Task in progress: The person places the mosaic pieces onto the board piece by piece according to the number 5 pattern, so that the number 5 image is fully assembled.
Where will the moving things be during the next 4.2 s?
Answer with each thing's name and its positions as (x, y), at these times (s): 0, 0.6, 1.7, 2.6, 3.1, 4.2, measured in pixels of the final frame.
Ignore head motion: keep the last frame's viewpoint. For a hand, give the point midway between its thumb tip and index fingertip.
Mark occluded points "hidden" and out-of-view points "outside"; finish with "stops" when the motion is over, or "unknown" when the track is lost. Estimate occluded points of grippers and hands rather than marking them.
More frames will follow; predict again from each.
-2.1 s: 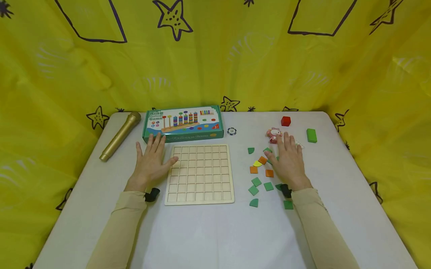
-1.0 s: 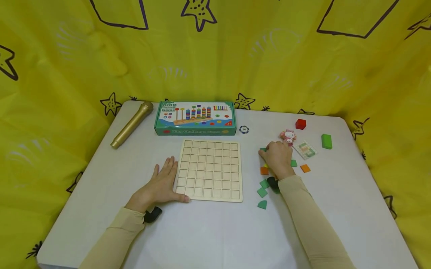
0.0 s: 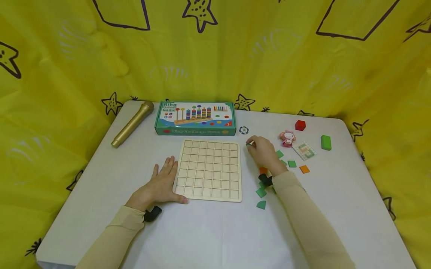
green quarter-circle tile: (249, 144) (209, 150) (203, 152) stops
green square tile: (279, 154) (279, 154) (279, 154) (280, 154) (276, 151) (210, 152)
right hand: (251, 145) (213, 148) (210, 146) (283, 154) (280, 151) (214, 153)

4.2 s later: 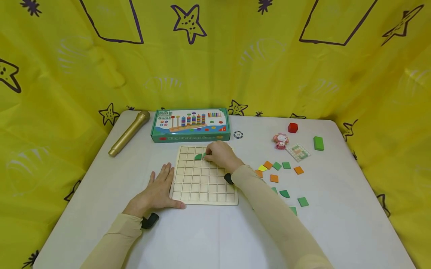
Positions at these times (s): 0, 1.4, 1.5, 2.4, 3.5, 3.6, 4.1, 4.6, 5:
green square tile: (277, 166) (277, 166) (277, 166) (271, 161) (213, 157) stops
right hand: (209, 157) (273, 158) (279, 160) (273, 163) (216, 157) (216, 158) (224, 156) (285, 158) (290, 165)

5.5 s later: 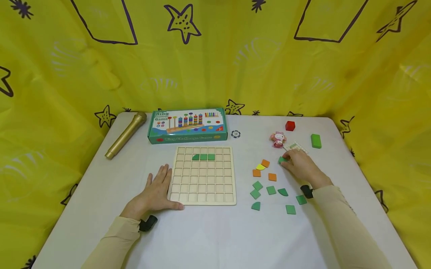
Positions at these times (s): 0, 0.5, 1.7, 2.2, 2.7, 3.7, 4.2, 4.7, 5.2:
green square tile: (281, 160) (258, 151) (219, 157) stops
orange square tile: (265, 163) (265, 163) (265, 163) (265, 163) (265, 162) (263, 160) (230, 163) (201, 165) (195, 164)
right hand: (286, 162) (261, 154) (221, 157) (235, 157) (269, 162) (266, 163) (233, 163) (205, 166) (197, 165)

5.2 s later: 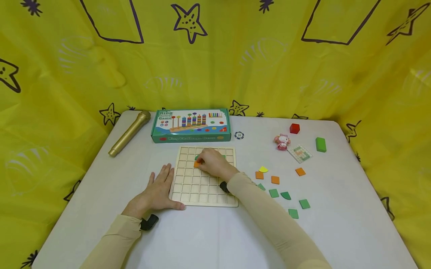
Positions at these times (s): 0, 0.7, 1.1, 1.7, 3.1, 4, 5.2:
orange square tile: (259, 175) (259, 175) (259, 175) (259, 175) (202, 171) (196, 171) (197, 172)
right hand: (200, 165) (224, 167) (257, 172) (261, 177) (204, 173) (201, 174) (278, 178)

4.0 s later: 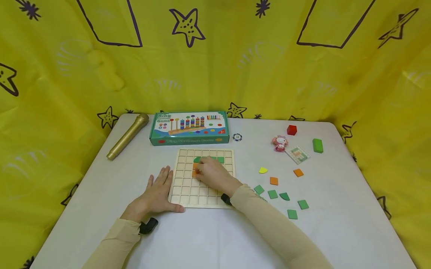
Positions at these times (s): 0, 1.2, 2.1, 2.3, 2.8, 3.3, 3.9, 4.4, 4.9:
orange square tile: (273, 181) (273, 179) (263, 175) (254, 173) (232, 173) (218, 174) (207, 174) stops
right hand: (200, 175) (276, 179) (267, 176) (257, 175) (235, 174) (219, 175) (210, 175) (208, 176) (217, 172)

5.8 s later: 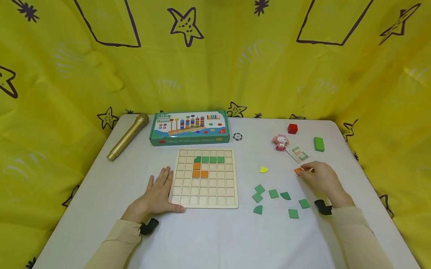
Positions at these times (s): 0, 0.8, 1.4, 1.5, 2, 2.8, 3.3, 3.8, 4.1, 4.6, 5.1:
orange square tile: (298, 171) (297, 170) (278, 165) (274, 165) (260, 167) (223, 171) (213, 174) stops
right hand: (303, 171) (302, 172) (282, 167) (278, 167) (263, 168) (226, 171) (215, 174) (215, 174) (226, 169) (265, 167) (267, 170)

